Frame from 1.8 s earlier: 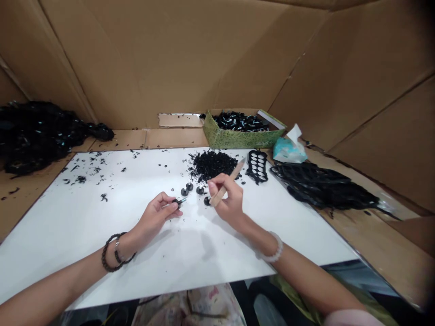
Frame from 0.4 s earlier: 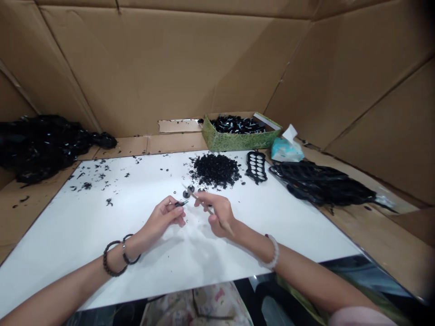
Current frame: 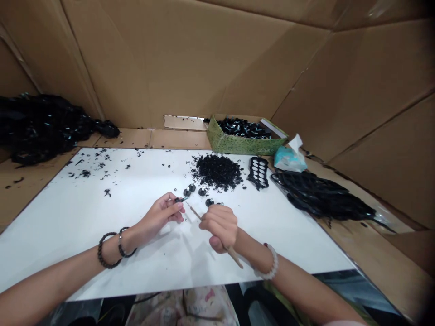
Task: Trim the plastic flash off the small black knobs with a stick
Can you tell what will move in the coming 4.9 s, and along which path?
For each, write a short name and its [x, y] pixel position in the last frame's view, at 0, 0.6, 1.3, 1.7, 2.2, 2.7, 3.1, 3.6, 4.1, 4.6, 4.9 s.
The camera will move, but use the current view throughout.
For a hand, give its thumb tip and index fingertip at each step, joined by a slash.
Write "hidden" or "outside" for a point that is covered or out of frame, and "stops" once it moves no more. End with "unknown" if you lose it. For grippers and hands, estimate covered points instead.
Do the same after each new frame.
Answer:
wooden-handled trimming stick: [214, 235] [213, 235] [210, 236] [210, 243] [203, 202] [199, 206] [203, 204] [218, 193] [286, 165] [205, 200] [209, 201]
small black knob: [179, 201] [179, 200] [180, 202] [189, 224] [182, 209] [184, 213] [185, 214] [183, 208] [182, 206] [185, 209] [186, 210]
left hand: [184, 202]/[177, 204] [184, 201]/[177, 204] [181, 200]/[182, 209] [190, 226]/[191, 224] [185, 212]/[182, 209] [187, 218]/[185, 213] [187, 219]/[182, 213] [187, 211]/[179, 209] [186, 209]/[178, 209] [190, 214]/[181, 211] [189, 214]/[181, 211]
right hand: [214, 242]/[202, 233] [212, 241]/[203, 233] [206, 242]/[200, 234] [194, 228]/[200, 230] [194, 208]/[189, 204] [192, 212]/[198, 217] [194, 207]/[198, 216] [209, 188]/[211, 201] [265, 154]/[267, 165] [194, 205]/[193, 209] [198, 201]/[191, 203]

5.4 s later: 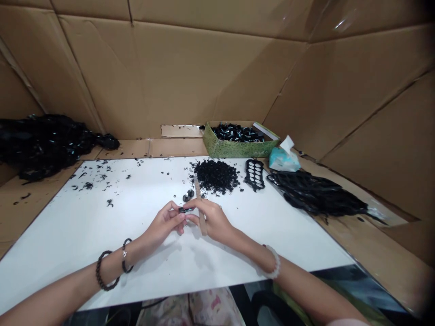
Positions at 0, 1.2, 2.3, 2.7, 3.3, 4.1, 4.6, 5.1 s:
wooden-handled trimming stick: [200, 206] [208, 198] [201, 203] [203, 205] [206, 202] [198, 204] stops
small black knob: [182, 210] [183, 213] [181, 212] [183, 214] [187, 223] [179, 210] [182, 209] [179, 212]
left hand: [185, 213]/[178, 215] [187, 214]/[182, 217] [181, 204]/[188, 218] [183, 206]/[186, 223] [192, 221]/[182, 225] [178, 203]/[184, 214] [182, 206]/[180, 215] [183, 213]/[180, 214]
right hand: [188, 216]/[185, 209] [194, 202]/[202, 205] [189, 215]/[186, 213] [191, 214]/[188, 217] [195, 212]/[191, 213] [185, 208]/[184, 207] [188, 209]/[192, 210] [189, 213]/[191, 213]

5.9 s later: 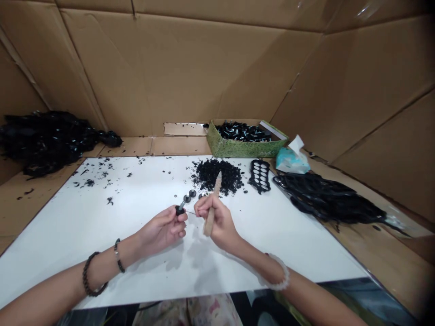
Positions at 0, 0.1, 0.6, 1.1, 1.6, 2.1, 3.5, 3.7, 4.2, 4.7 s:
wooden-handled trimming stick: [213, 204] [208, 206] [200, 206] [202, 207] [215, 192] [211, 191] [193, 184] [198, 189] [200, 195] [198, 196]
small black knob: [179, 210] [180, 211] [181, 214] [182, 214] [169, 202] [177, 207] hidden hidden hidden hidden
small black knob: [187, 198] [187, 198] [187, 198] [187, 198] [187, 198] [187, 198] [187, 199] [183, 198] [179, 203] [177, 203]
left hand: [180, 211]/[178, 214] [180, 212]/[177, 216] [182, 212]/[178, 217] [184, 215]/[180, 219] [170, 201]/[166, 204] [179, 207]/[175, 213] [184, 214]/[181, 218] [179, 207]/[179, 203] [179, 204]/[180, 201] [181, 207]/[175, 209]
right hand: [199, 210]/[205, 212] [198, 216]/[200, 216] [194, 214]/[189, 214] [187, 217]/[190, 218] [198, 199]/[196, 199] [205, 192]/[197, 194] [190, 196]/[188, 196] [190, 196]/[188, 199] [186, 204]/[185, 205] [185, 203]/[185, 206]

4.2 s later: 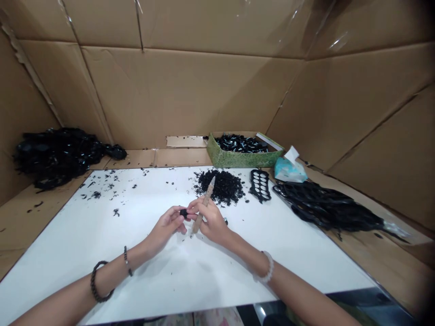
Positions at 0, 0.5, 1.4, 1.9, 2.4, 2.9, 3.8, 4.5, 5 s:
wooden-handled trimming stick: [204, 205] [202, 206] [209, 213] [213, 232] stops
left hand: [183, 214]/[185, 211] [186, 217]/[179, 219] [181, 211]/[176, 218] stops
right hand: [191, 214]/[190, 215] [189, 213]/[190, 216] [200, 210]/[207, 225] [213, 230]/[200, 232] [208, 230]/[203, 237] [208, 228]/[205, 237] [207, 229]/[203, 237] [206, 229]/[203, 237] [205, 228]/[199, 232]

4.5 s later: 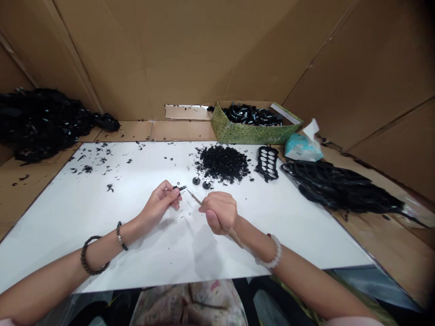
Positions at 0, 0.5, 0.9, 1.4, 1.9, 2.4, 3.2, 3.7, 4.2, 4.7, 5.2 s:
wooden-handled trimming stick: [215, 216] [214, 215] [214, 216] [214, 217] [213, 217] [214, 218] [211, 190] [206, 196] [208, 192] [241, 173] [212, 172]
small black knob: [178, 188] [178, 189] [178, 190] [178, 189] [179, 192] [179, 190] [185, 200] [183, 197] [182, 195] [175, 186] [179, 189]
left hand: [179, 189]/[173, 195] [180, 189]/[172, 195] [181, 190]/[172, 195] [181, 190]/[171, 196] [182, 191]/[173, 197] [181, 190]/[172, 196] [188, 204]/[180, 204] [180, 193]/[180, 199] [181, 192]/[179, 198] [178, 187]/[171, 192] [179, 188]/[174, 193]
right hand: [208, 210]/[203, 216] [207, 209]/[199, 212] [209, 210]/[203, 216] [206, 209]/[203, 216] [206, 210]/[202, 216] [208, 211]/[202, 218] [205, 187]/[201, 187] [193, 197]/[183, 192] [192, 198]/[193, 200] [220, 170]/[222, 177] [215, 185]/[207, 171]

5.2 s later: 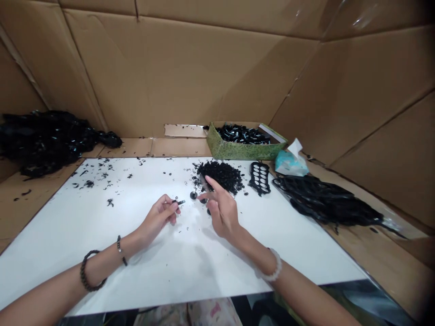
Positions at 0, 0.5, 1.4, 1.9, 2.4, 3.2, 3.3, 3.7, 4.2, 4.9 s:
wooden-handled trimming stick: [207, 187] [211, 230] [209, 230] [209, 229] [205, 209] [203, 206] [206, 202] [234, 183] [226, 182] [206, 222]
small black knob: [177, 203] [177, 204] [177, 203] [179, 208] [183, 214] [178, 206] [179, 206] [174, 200] [175, 201] [172, 204]
left hand: [177, 203]/[172, 207] [177, 203]/[172, 208] [177, 203]/[171, 208] [182, 210]/[175, 212] [184, 216]/[183, 215] [180, 207]/[174, 209] [180, 208]/[175, 209] [176, 201]/[169, 206] [174, 198]/[170, 206] [172, 196]/[172, 207]
right hand: [210, 199]/[202, 186] [207, 225]/[200, 230] [204, 224]/[199, 231] [202, 221]/[197, 228] [199, 199]/[189, 196] [188, 210]/[192, 213] [190, 208]/[195, 211] [219, 179]/[220, 185] [213, 184]/[211, 184] [199, 221]/[195, 218]

